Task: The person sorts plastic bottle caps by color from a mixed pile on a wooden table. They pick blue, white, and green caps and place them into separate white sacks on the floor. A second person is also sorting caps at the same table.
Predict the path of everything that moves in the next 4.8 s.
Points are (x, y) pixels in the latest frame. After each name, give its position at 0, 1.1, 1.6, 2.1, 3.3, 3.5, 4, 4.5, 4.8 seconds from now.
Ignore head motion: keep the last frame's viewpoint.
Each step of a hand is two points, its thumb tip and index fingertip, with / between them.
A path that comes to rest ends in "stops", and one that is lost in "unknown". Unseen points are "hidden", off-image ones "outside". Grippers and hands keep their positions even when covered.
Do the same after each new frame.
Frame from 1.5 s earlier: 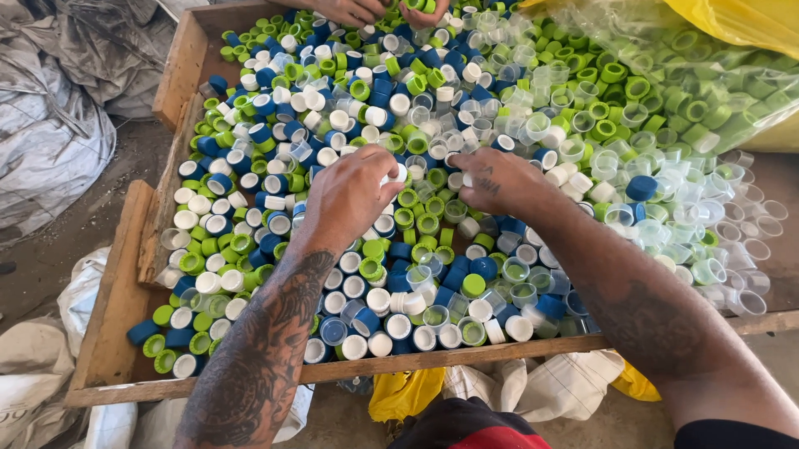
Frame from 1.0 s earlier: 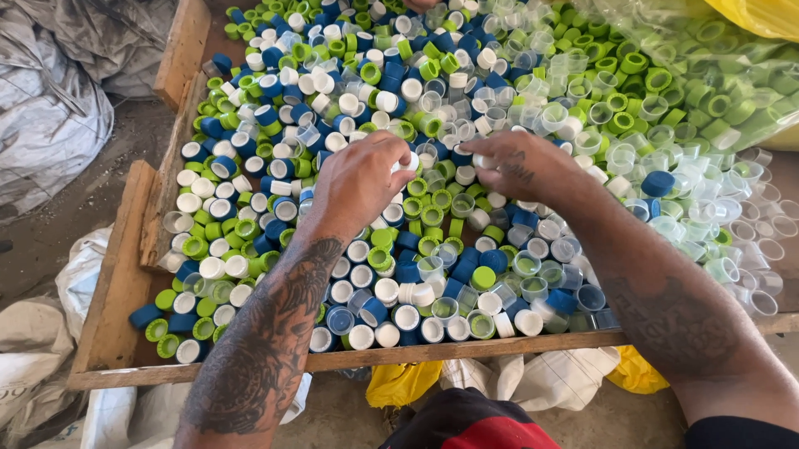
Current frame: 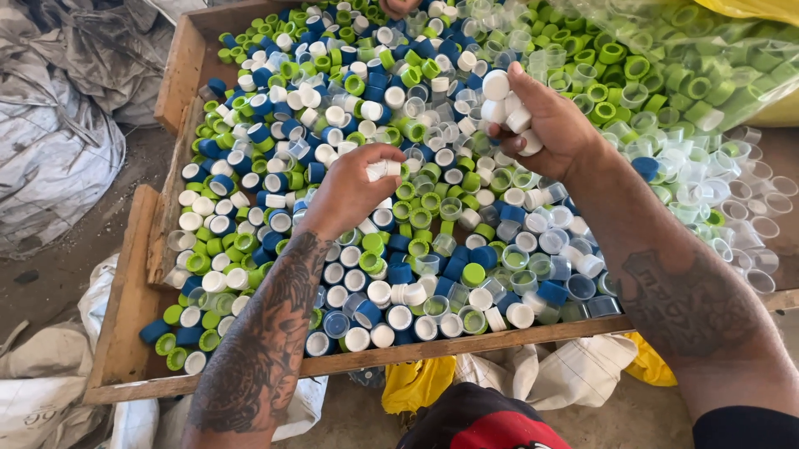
handful of white bottle caps: (383, 170) (383, 176) (375, 171) (325, 146) (371, 99) (329, 97) (323, 116) (361, 138) (381, 133)
handful of white bottle caps: (508, 112) (472, 185) (485, 168) (502, 133) (522, 159) (525, 157) (525, 160) stops
left hand: (400, 176)/(405, 161) (408, 176)/(411, 169) (402, 172)/(406, 164) (351, 138)/(352, 139) (384, 109)/(392, 98) (348, 102)/(355, 98) (350, 126)/(336, 86) (374, 151)/(377, 146) (386, 147)/(396, 129)
right hand: (513, 68)/(490, 93) (478, 196)/(469, 182) (482, 183)/(474, 169) (491, 148)/(499, 146) (511, 172)/(516, 162) (514, 165)/(520, 166) (515, 168)/(524, 171) (519, 165)/(525, 169) (514, 174)/(517, 166)

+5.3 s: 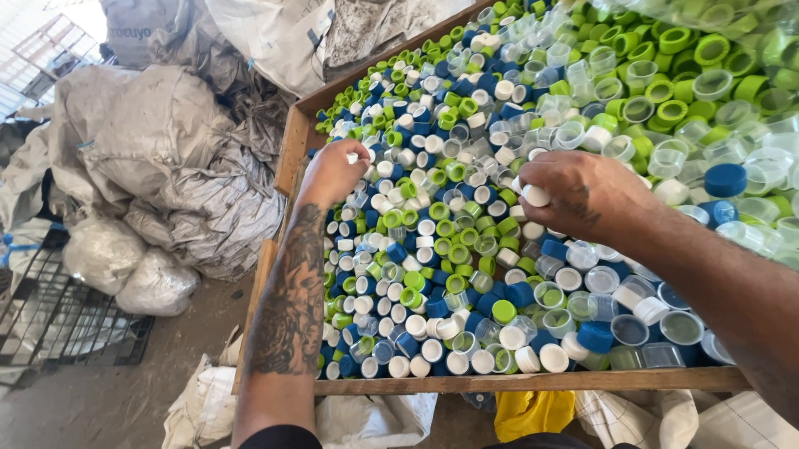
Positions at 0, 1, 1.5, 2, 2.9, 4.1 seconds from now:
handful of white bottle caps: (353, 158) (335, 196) (287, 256) (290, 286) hidden outside
handful of white bottle caps: (532, 192) (533, 192) (540, 185) (548, 178) outside outside
left hand: (368, 166)/(375, 161) (351, 198)/(343, 200) (289, 240)/(290, 250) (274, 277)/(285, 270) unknown

